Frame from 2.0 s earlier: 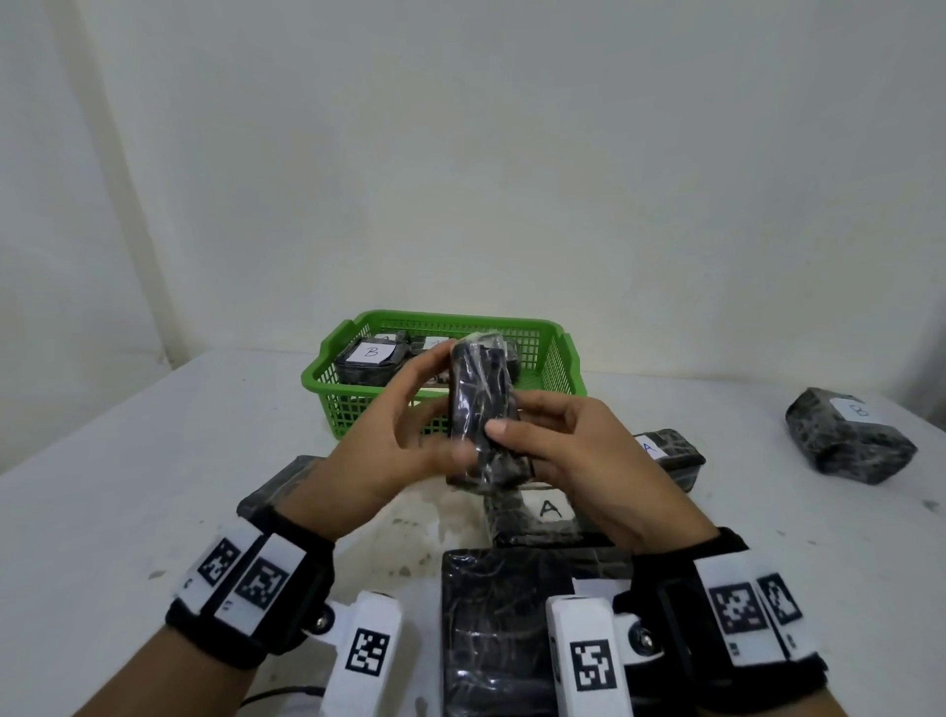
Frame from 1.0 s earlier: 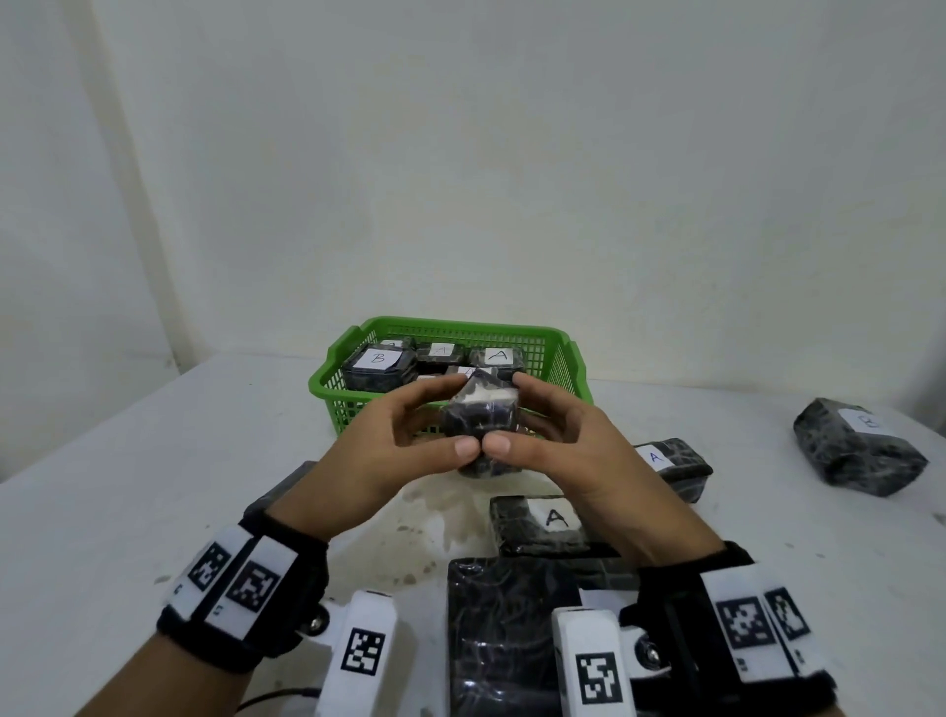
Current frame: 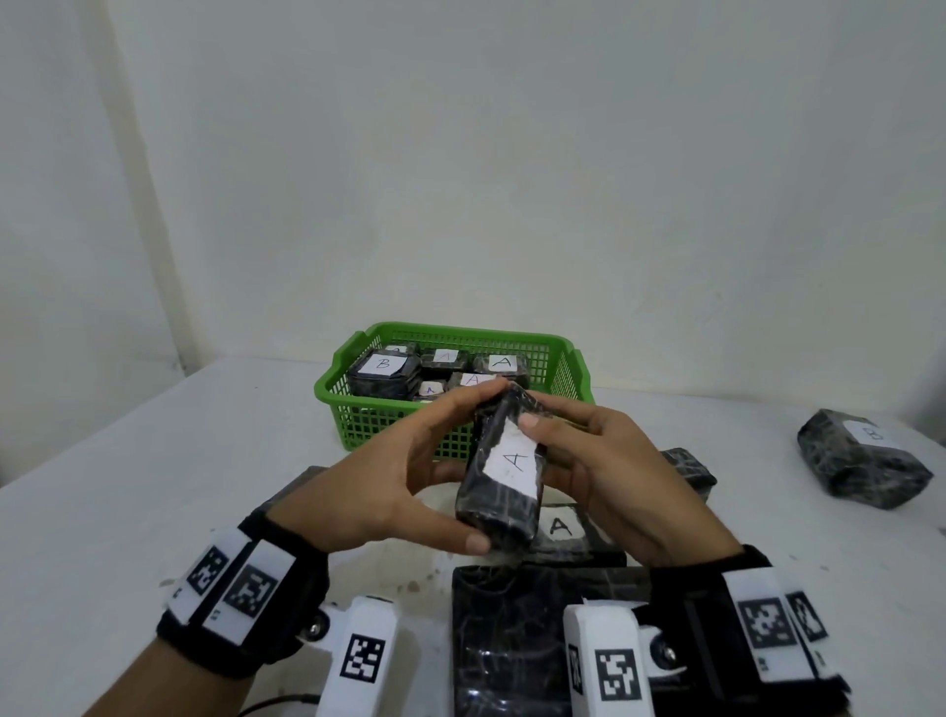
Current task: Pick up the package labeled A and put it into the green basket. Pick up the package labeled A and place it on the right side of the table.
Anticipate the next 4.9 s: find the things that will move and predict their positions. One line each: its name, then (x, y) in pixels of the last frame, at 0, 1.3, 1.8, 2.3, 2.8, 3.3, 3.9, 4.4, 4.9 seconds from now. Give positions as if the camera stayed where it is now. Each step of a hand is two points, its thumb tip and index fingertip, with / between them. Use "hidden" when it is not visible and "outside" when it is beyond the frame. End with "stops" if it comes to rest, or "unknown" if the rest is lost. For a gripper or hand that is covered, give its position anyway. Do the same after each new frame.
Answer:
slim black wrapped package labeled A: (504, 467) (410, 315) (412, 325) (414, 333) stops
flat black wrapped package labeled A: (563, 534) (563, 534) (563, 534) (563, 534) (563, 534) (563, 534) (558, 528) (542, 387) (519, 378)
left hand: (481, 538)/(507, 388) (359, 335)/(361, 345) (362, 342)/(364, 349) (364, 338)/(361, 343) (417, 313)/(408, 283) (559, 484)/(552, 429) (533, 555)/(531, 522) (525, 393)/(516, 373) (497, 390)/(493, 364)
right hand: (521, 418)/(509, 401) (443, 326)/(452, 328) unknown

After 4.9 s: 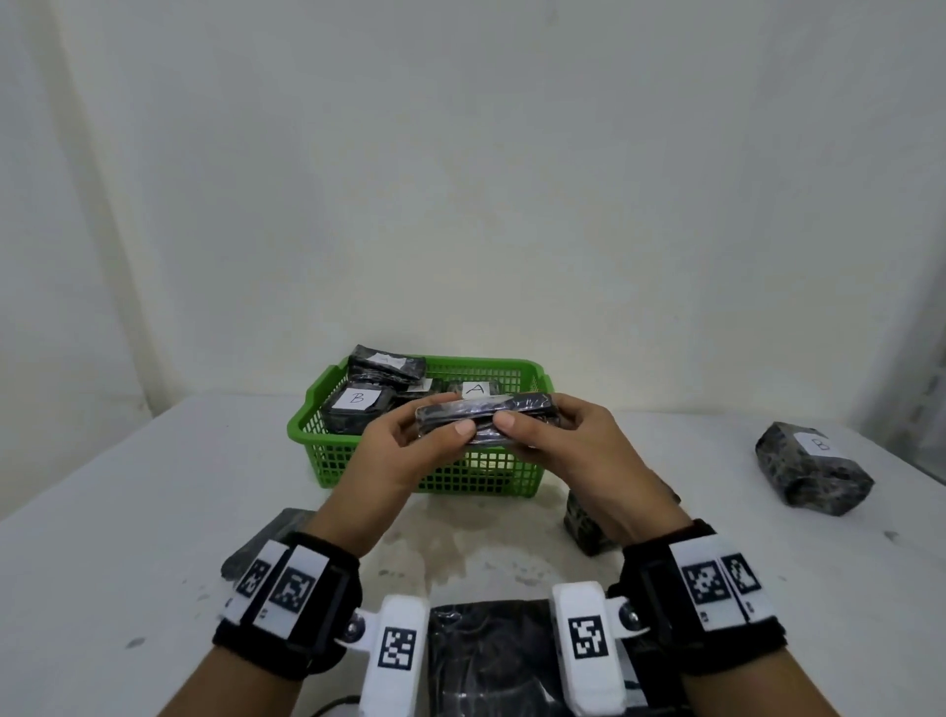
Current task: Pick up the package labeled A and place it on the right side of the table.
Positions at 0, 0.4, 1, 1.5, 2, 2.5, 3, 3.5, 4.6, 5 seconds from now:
flat black wrapped package labeled A: (485, 418) (481, 427) (481, 436) (481, 439) (489, 445) (498, 466) (488, 464) (487, 460) (491, 460) (484, 450)
left hand: (465, 430)/(462, 400) (458, 433)/(460, 410) (455, 434)/(461, 424) (460, 441)/(460, 423) (472, 496)/(455, 404) (488, 462)/(481, 435) (473, 462)/(470, 435) (457, 444)/(457, 424) (466, 470)/(468, 429) (466, 468)/(456, 419)
right hand: (504, 425)/(504, 406) (505, 441)/(510, 411) (507, 449)/(510, 420) (512, 455)/(517, 415) (524, 436)/(497, 436) (505, 451)/(502, 434) (511, 467)/(503, 428) (516, 471)/(513, 426) (523, 458)/(512, 419) (511, 474)/(513, 414)

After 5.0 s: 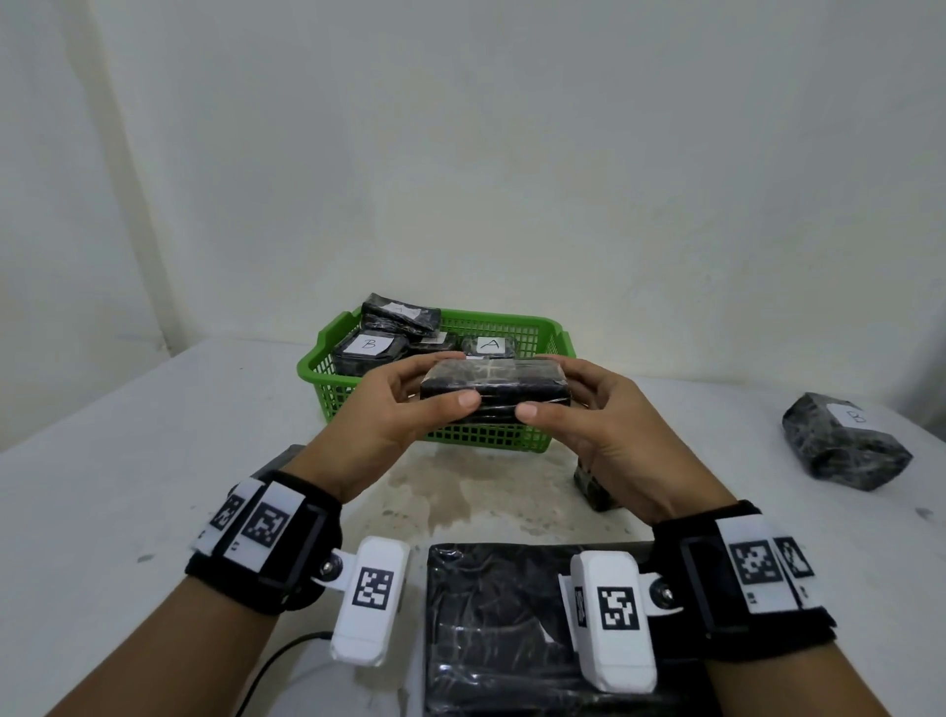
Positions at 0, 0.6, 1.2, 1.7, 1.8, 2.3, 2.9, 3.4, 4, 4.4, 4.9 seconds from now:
flat black wrapped package labeled A: (495, 389) (499, 401) (502, 392) (503, 381) (500, 366) (512, 390) (499, 399) (502, 385) (496, 387) (504, 379) (503, 407)
left hand: (476, 404)/(468, 361) (477, 395)/(478, 364) (467, 379)/(471, 361) (460, 414)/(462, 369) (458, 417)/(455, 366) (491, 433)/(478, 355) (493, 409)/(481, 365) (499, 427)/(473, 351) (479, 417)/(460, 334) (493, 392)/(479, 336) (486, 402)/(490, 374)
right hand: (523, 413)/(528, 358) (532, 410)/(521, 377) (527, 411)/(526, 368) (549, 359)/(538, 335) (568, 350)/(534, 336) (541, 376)/(502, 371) (514, 407)/(510, 362) (524, 399)/(517, 359) (544, 356)/(508, 363) (534, 389)/(500, 374) (518, 399)/(512, 369)

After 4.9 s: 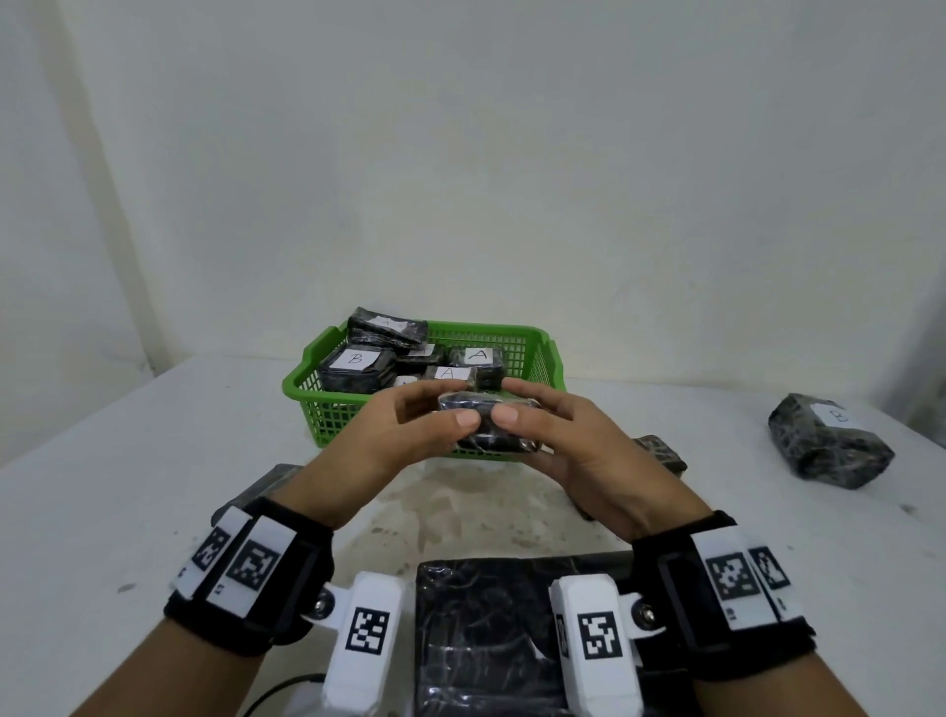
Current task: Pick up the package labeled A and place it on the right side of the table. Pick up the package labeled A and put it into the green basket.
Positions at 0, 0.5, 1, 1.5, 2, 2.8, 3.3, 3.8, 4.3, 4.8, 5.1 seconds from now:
flat black wrapped package labeled A: (488, 420) (474, 413) (574, 376) outside outside outside outside stops
thick black wrapped package with blue A label: (655, 458) (655, 458) (655, 458) (655, 458) (655, 458) (655, 458) (655, 458) (655, 458) (627, 451) (497, 362) (407, 364)
left hand: (469, 416)/(474, 387) (468, 414)/(488, 395) (508, 329)/(546, 337) (940, 378)/(914, 412) outside outside (873, 386)/(849, 393) (652, 492)/(607, 447) (622, 466)/(598, 433) (478, 349)/(483, 344) (389, 348)/(398, 346)
right hand: (501, 412)/(497, 381) (500, 416)/(497, 386) (621, 375)/(606, 372) outside outside outside outside (649, 462)/(639, 398) (648, 461)/(633, 411) (523, 359)/(526, 343) (426, 355)/(440, 343)

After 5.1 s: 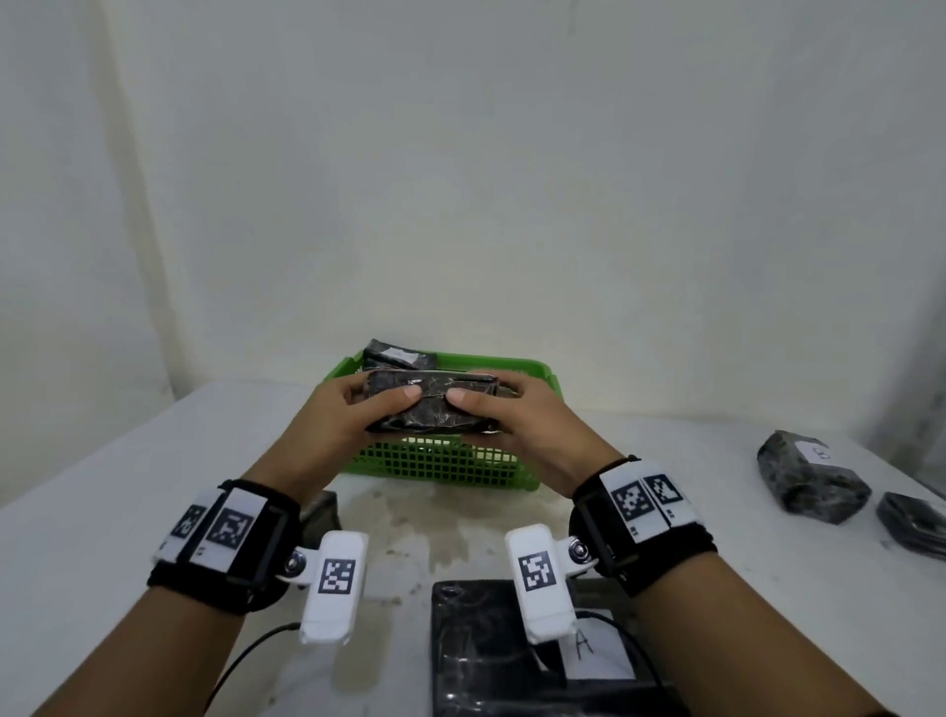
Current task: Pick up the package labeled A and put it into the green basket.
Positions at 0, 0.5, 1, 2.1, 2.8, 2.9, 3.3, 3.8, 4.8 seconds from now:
thick black wrapped package with blue A label: (432, 402) (414, 418) (422, 426) (426, 422) (426, 436) (426, 435) (419, 437) (433, 447) (426, 448)
left hand: (418, 388)/(420, 383) (385, 411)/(399, 400) (399, 424)/(402, 402) (405, 468)/(393, 393) (395, 433)/(397, 402) (398, 443)/(396, 403) (398, 475)/(394, 408) (406, 451)/(408, 413) (405, 447)/(407, 416)
right hand: (447, 393)/(457, 380) (438, 427)/(446, 407) (439, 424)/(453, 397) (455, 417)/(445, 419) (442, 444)/(460, 411) (447, 442)/(459, 413) (443, 439)/(441, 424) (442, 439)/(445, 422) (454, 442)/(459, 419)

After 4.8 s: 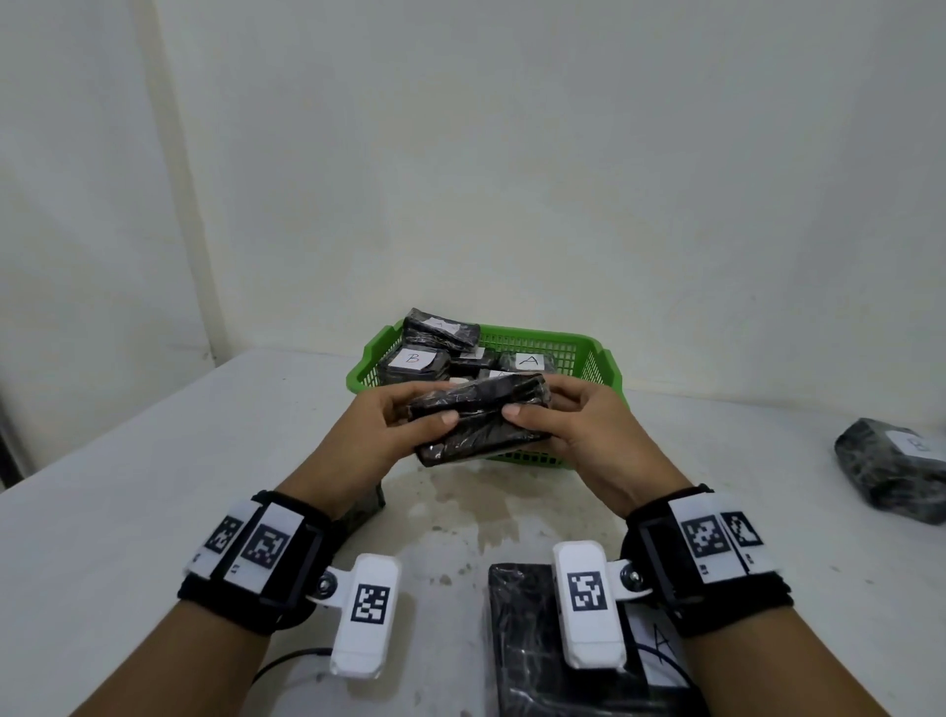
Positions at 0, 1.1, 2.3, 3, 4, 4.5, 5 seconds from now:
thick black wrapped package with blue A label: (479, 418) (486, 398) (472, 415) (465, 413) (467, 403) (461, 379) (505, 350)
left hand: (457, 416)/(457, 384) (470, 444)/(456, 382) (470, 413)/(468, 381) (463, 404)/(445, 350) (456, 401)/(480, 385) (412, 348)/(472, 381) (470, 313)/(474, 341)
right hand: (509, 413)/(512, 389) (510, 370)/(474, 388) (482, 426)/(488, 369) (476, 422)/(480, 366) (480, 412)/(472, 387) (493, 413)/(494, 381) (536, 340)/(526, 353)

